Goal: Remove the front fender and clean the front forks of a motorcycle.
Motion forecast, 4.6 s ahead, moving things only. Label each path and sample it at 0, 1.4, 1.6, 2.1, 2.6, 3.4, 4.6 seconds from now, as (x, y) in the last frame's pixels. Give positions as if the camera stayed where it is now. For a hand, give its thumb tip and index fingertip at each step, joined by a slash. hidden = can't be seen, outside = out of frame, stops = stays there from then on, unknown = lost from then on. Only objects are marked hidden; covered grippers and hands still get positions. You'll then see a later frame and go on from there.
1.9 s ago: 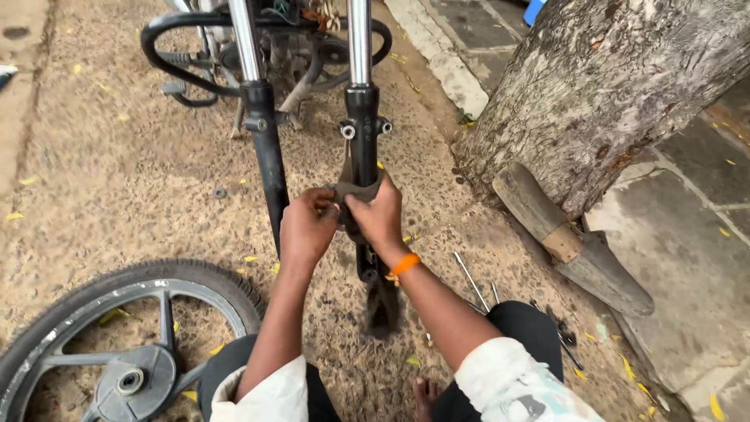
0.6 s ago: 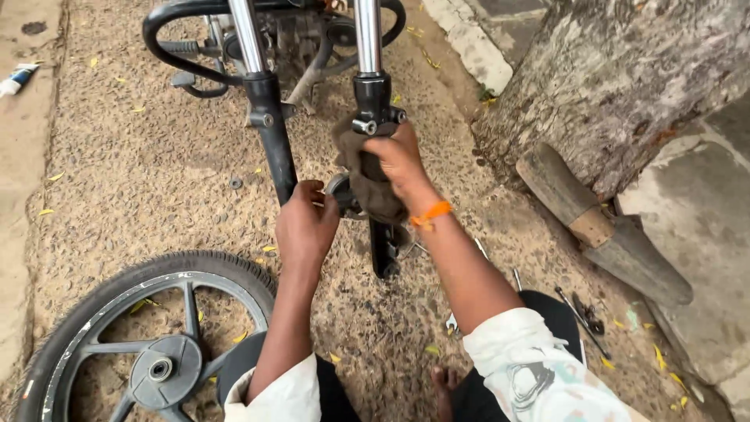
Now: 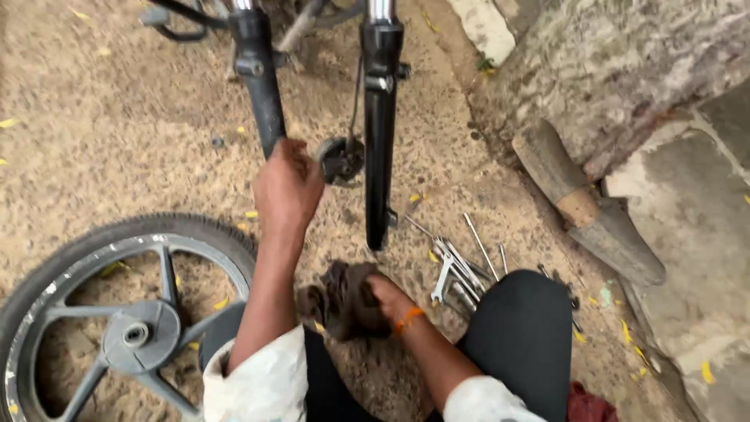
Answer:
dark brown cleaning rag: (345, 301) (356, 115) (339, 119) (369, 165) (407, 256) (398, 135) (403, 115)
glossy black fork leg with lettering: (380, 123) (368, 122) (365, 119) (368, 121) (371, 109) (362, 118) (366, 125)
left hand: (307, 162)/(301, 146) (384, 174)/(351, 151) (389, 169)/(348, 158) (391, 202)/(364, 197) (387, 179)/(367, 176) (377, 168)/(365, 154) (381, 174)/(373, 172)
right hand: (367, 271)/(357, 272) (401, 55)/(386, 53) (373, 44)/(359, 57) (397, 147)/(380, 154) (427, 212)/(427, 208) (400, 135)/(401, 136) (394, 92)/(399, 62)

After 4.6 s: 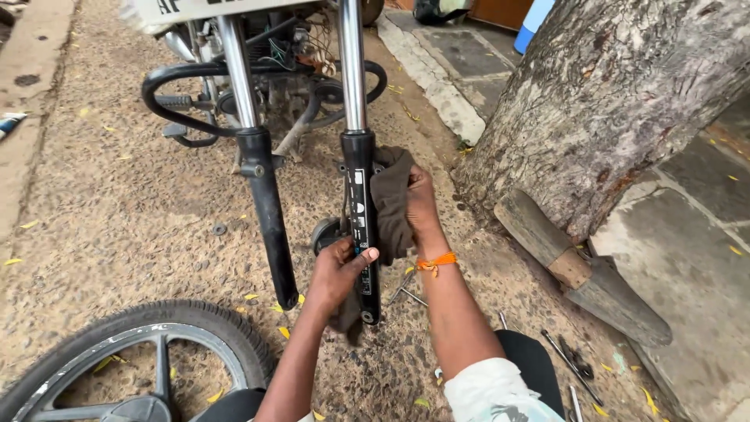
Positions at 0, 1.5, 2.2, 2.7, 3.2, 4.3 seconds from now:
dark brown cleaning rag: (391, 202) (361, 253) (358, 279) (349, 295) (358, 305) (317, 245)
glossy black fork leg with lettering: (361, 211) (366, 203) (370, 202) (351, 206) (357, 213) (336, 215)
left hand: (375, 253)/(369, 251) (326, 275)/(316, 258) (310, 247)/(302, 233) (340, 245)/(321, 238) (318, 221)/(320, 226) (302, 153)/(310, 160)
right hand: (382, 184)/(385, 161) (350, 251)/(362, 238) (344, 272)/(360, 247) (336, 292)/(329, 256) (393, 299)/(386, 283) (396, 300)/(388, 279)

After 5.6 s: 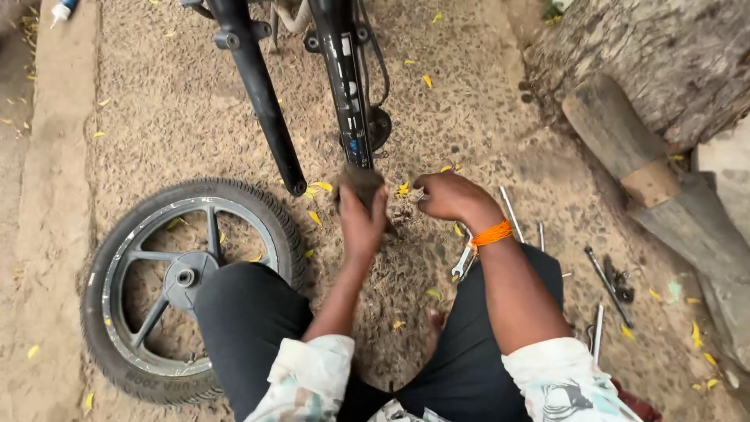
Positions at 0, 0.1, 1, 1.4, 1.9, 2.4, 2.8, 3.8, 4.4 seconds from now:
dark brown cleaning rag: (361, 188) (366, 218) (371, 236) (374, 229) (362, 243) (354, 40) outside (366, 141) (367, 167)
glossy black fork leg with lettering: (349, 94) (347, 99) (342, 98) (347, 104) (344, 104) (354, 99) (356, 111) (356, 84) (348, 85)
left hand: (382, 191)/(359, 187) (383, 217)/(370, 213) (355, 216)/(346, 222) (351, 206)/(361, 205) (345, 214)/(351, 215) outside outside (379, 142)/(364, 139) (364, 151)/(357, 154)

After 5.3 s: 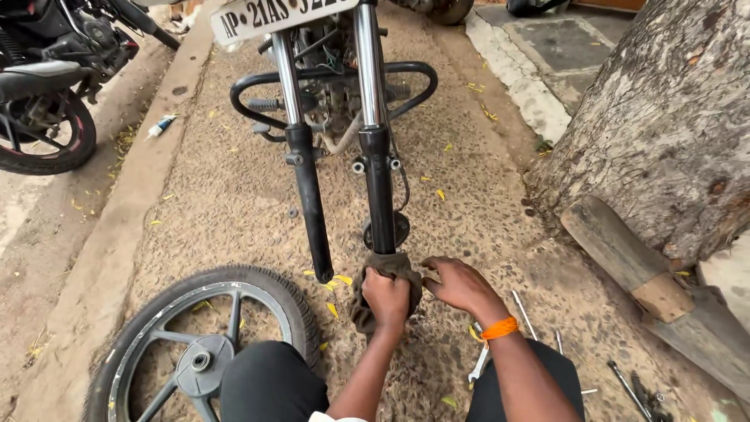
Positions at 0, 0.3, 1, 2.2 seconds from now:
dark brown cleaning rag: (389, 281) (401, 289) (308, 277) (360, 242)
glossy black fork leg with lettering: (380, 202) (385, 196) (380, 206) (408, 179)
dusty black fork leg: (309, 199) (309, 199) (309, 199) (366, 185)
left hand: (397, 273)/(388, 272) (398, 288)/(390, 284) (273, 224)/(290, 242) (382, 239)/(366, 245)
right hand: (425, 280)/(427, 261) (430, 293)/(429, 275) (425, 297)/(423, 280) (406, 246)/(414, 224)

